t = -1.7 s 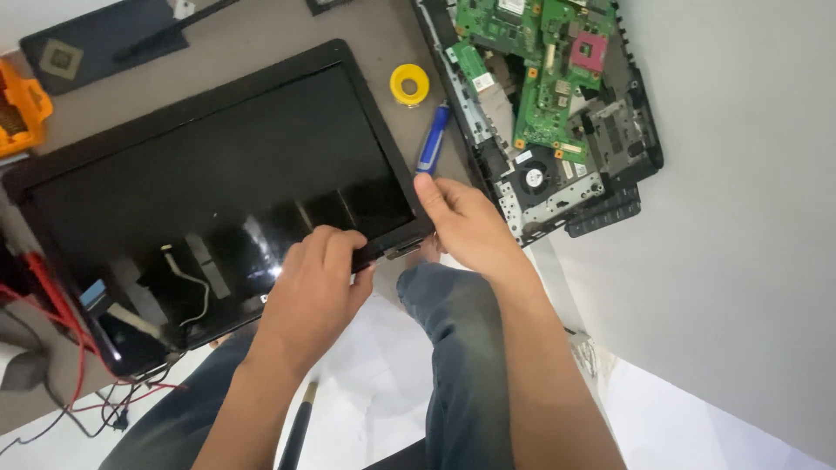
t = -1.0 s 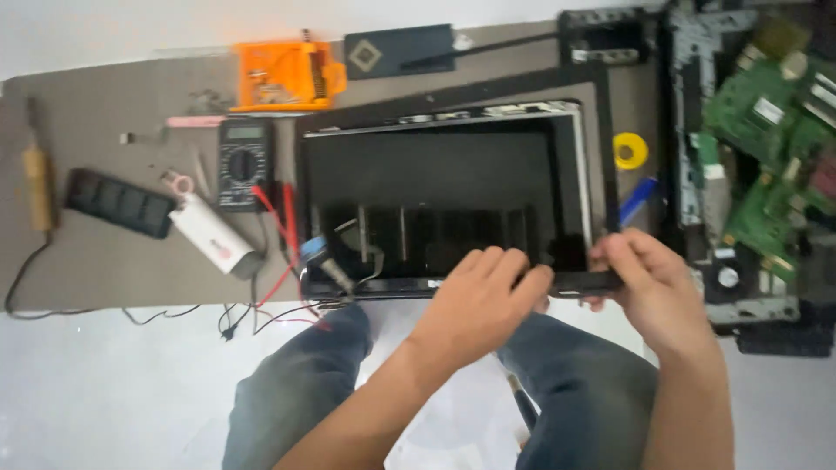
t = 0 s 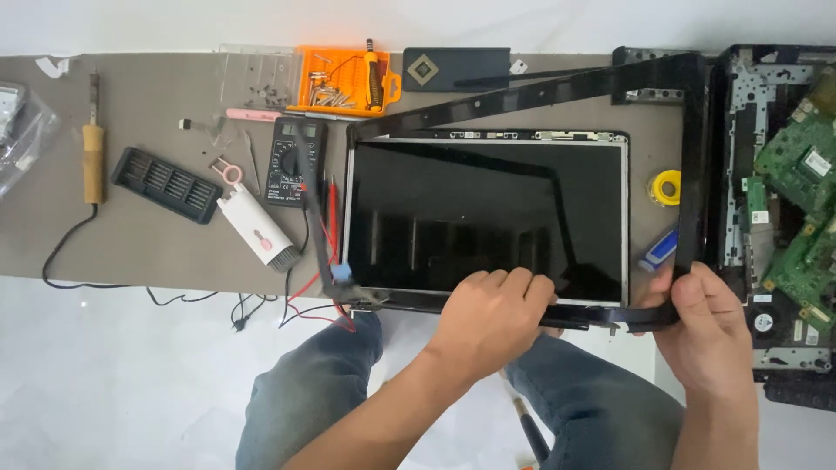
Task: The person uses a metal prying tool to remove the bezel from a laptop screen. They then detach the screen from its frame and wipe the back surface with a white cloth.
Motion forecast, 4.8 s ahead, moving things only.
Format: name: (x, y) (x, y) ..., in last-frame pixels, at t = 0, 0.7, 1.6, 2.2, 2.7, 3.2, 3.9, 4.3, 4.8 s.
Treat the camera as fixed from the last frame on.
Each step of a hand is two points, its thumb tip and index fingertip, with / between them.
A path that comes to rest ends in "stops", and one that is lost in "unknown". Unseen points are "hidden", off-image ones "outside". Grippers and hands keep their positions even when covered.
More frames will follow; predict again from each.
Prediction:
black plastic screen bezel: (438, 303) (537, 301) (778, 223) (749, 211) (748, 185) stops
laptop LCD screen panel: (486, 222) (485, 215) (481, 235) (473, 228) (468, 222) (479, 218) stops
left hand: (540, 284)/(526, 307) (549, 271)/(513, 273) (579, 312)/(579, 284) (543, 291)/(542, 269) (492, 280)/(488, 256) (391, 307)/(383, 298) (398, 362)/(376, 327) (401, 354)/(392, 329) (392, 340)/(379, 326)
right hand: (683, 282)/(654, 290) (692, 294)/(672, 289) outside (813, 374)/(761, 338) (745, 368)/(705, 362) (625, 326)/(620, 327) (627, 320)/(618, 323) stops

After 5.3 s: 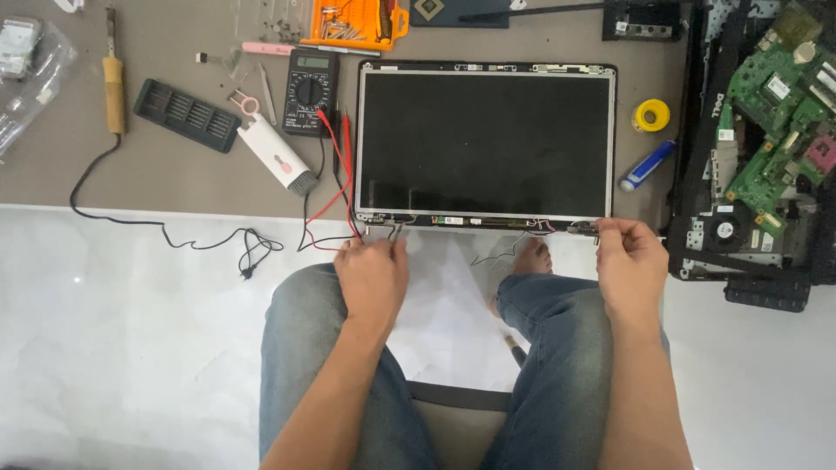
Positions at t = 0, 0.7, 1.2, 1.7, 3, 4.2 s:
left hand: (401, 245)/(392, 254) (428, 231)/(432, 253) (417, 237)/(398, 267) (402, 220)/(387, 254) (417, 211)/(411, 221) (386, 131)/(365, 122)
right hand: (606, 226)/(598, 226) (613, 209)/(606, 215) (562, 130)/(560, 136) (610, 126)/(612, 130) (689, 116)/(639, 124) (616, 127)/(620, 137)

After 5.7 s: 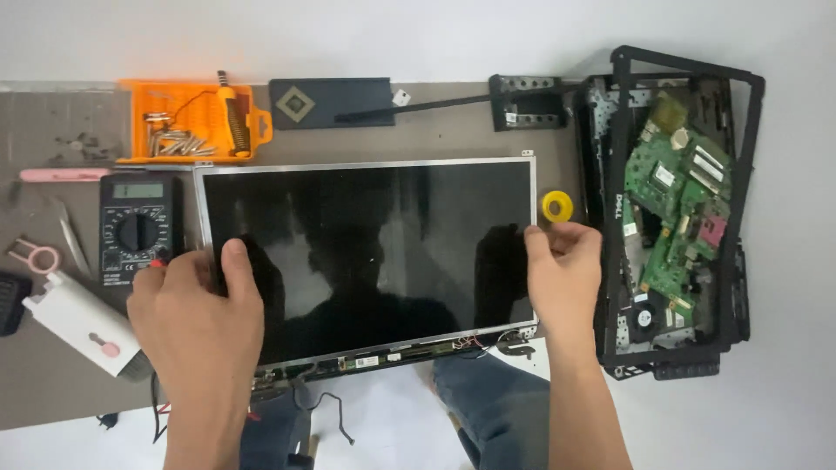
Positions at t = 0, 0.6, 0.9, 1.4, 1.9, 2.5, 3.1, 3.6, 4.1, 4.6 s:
laptop LCD screen panel: (372, 255) (377, 248) (383, 250) (379, 250) (388, 253) stops
left hand: (232, 248)/(219, 266) (228, 249)/(219, 250) (229, 251)/(231, 273) (245, 257)/(219, 250) (247, 278)/(222, 272) (252, 274)/(221, 261) (264, 266)/(215, 251) (179, 260)/(189, 258) (87, 250)/(107, 254) (177, 177)/(181, 171)
right hand: (536, 228)/(555, 227) (545, 235)/(531, 223) (542, 234)/(530, 219) (521, 234)/(521, 218) (516, 237)/(520, 221) (516, 240)/(512, 228) (518, 242)/(520, 229) (567, 231)/(566, 226) (571, 238)/(576, 235) (578, 267)/(587, 241)

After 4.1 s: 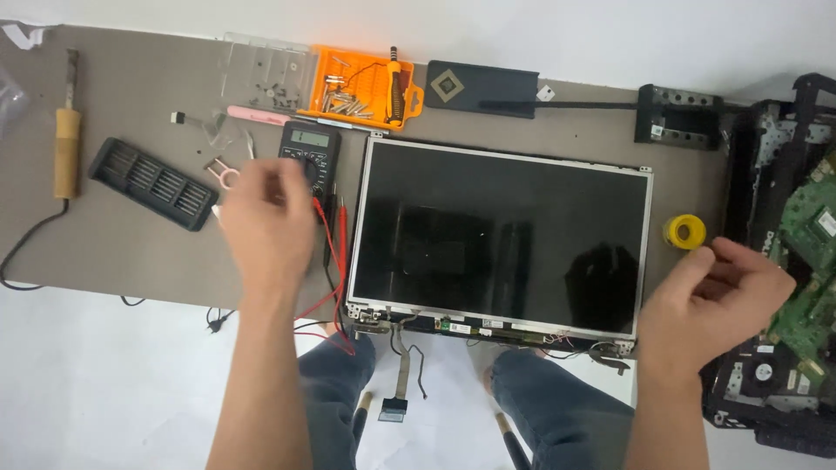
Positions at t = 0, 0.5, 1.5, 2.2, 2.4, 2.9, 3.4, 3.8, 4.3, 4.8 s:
metal prying tool: (340, 124) (340, 124) (382, 130) (421, 291) (456, 332) (450, 331) (446, 328) (441, 326) (389, 336) (381, 330)
left hand: (286, 168)/(294, 175) (346, 126)/(350, 121) (368, 125)/(362, 120) (436, 275)/(434, 269) (428, 340)/(425, 329) (413, 344)/(415, 337) (415, 331)/(410, 319) (420, 319)/(414, 312) (380, 322)/(382, 321) (384, 329)/(380, 317)
right hand: (717, 252)/(725, 250) (726, 279)/(739, 257) (687, 278)/(650, 283) (680, 245)/(705, 255) (662, 252)/(659, 267) (610, 259)/(620, 280) (535, 294)/(549, 273) (473, 316)/(464, 313) (291, 106)/(340, 142) (482, 344)/(468, 344)

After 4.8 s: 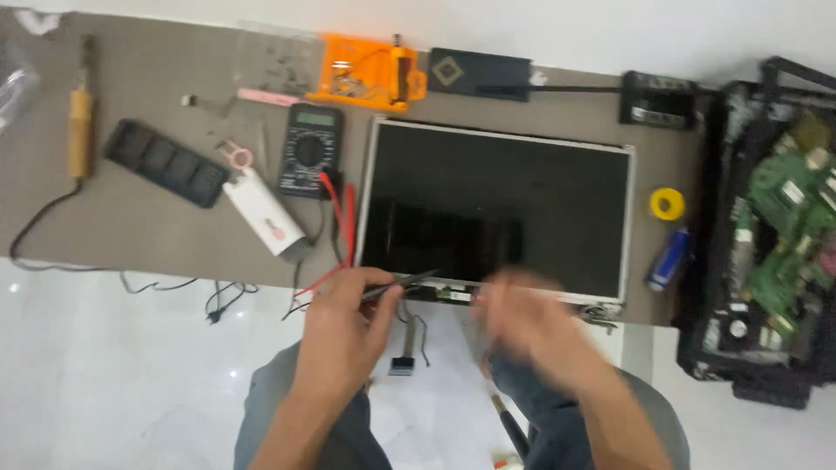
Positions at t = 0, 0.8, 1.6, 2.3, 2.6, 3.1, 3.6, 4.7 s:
metal prying tool: (396, 285) (431, 296) (460, 289) (457, 295) (462, 293) (446, 293) (430, 294) (419, 298)
left hand: (395, 292)/(390, 282) (421, 313)/(417, 306) (461, 302)/(423, 315) (460, 292)/(460, 252) (448, 293)/(460, 255) (443, 300)/(439, 273) (429, 301)/(395, 310) (409, 296)/(379, 328)
right hand: (484, 303)/(471, 305) (434, 436)/(444, 413) (434, 429)/(445, 404) (441, 421)/(444, 404) (445, 419)/(442, 403) (455, 416)/(445, 410) (451, 402)/(440, 391) (436, 396)/(439, 385)

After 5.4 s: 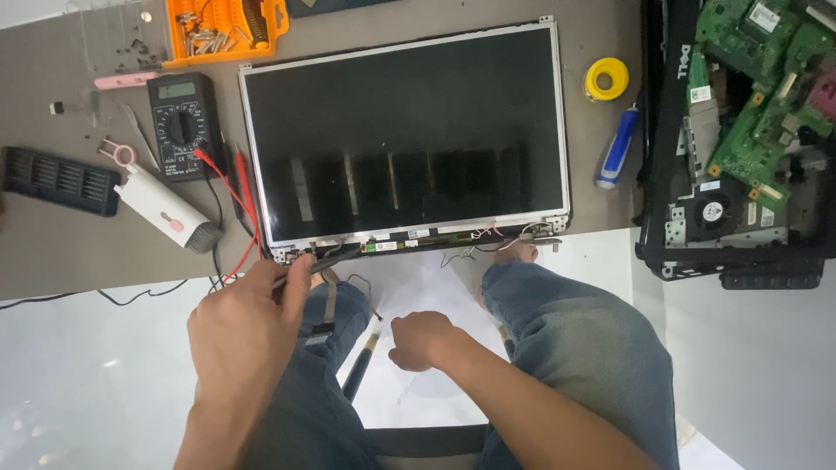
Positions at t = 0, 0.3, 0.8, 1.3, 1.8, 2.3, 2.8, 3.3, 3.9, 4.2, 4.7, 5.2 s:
metal prying tool: (317, 265) (316, 265) (220, 235) (58, 84) (180, 168) (423, 276) (471, 287) (502, 274) (488, 267) (486, 268) (475, 260) (411, 238)
left hand: (303, 265)/(277, 306) (300, 265)/(276, 303) (189, 228)/(194, 267) (2, 73)/(54, 125) (204, 149)/(210, 167) (436, 298)/(435, 295) (464, 311)/(485, 304) (507, 398)/(497, 382) (497, 372)/(471, 361) (495, 369)/(470, 358) (495, 368)/(468, 359) (490, 373)/(464, 360)
right hand: (393, 351)/(402, 339) (393, 352)/(401, 335) (392, 352)/(403, 338) (391, 352)/(402, 336) (397, 347)/(404, 340) (415, 349)/(413, 343) (496, 316)/(482, 295) (526, 287)/(513, 270) (489, 265)/(492, 260) (487, 265)/(487, 260) (474, 258)/(480, 252) (424, 234)/(436, 225)

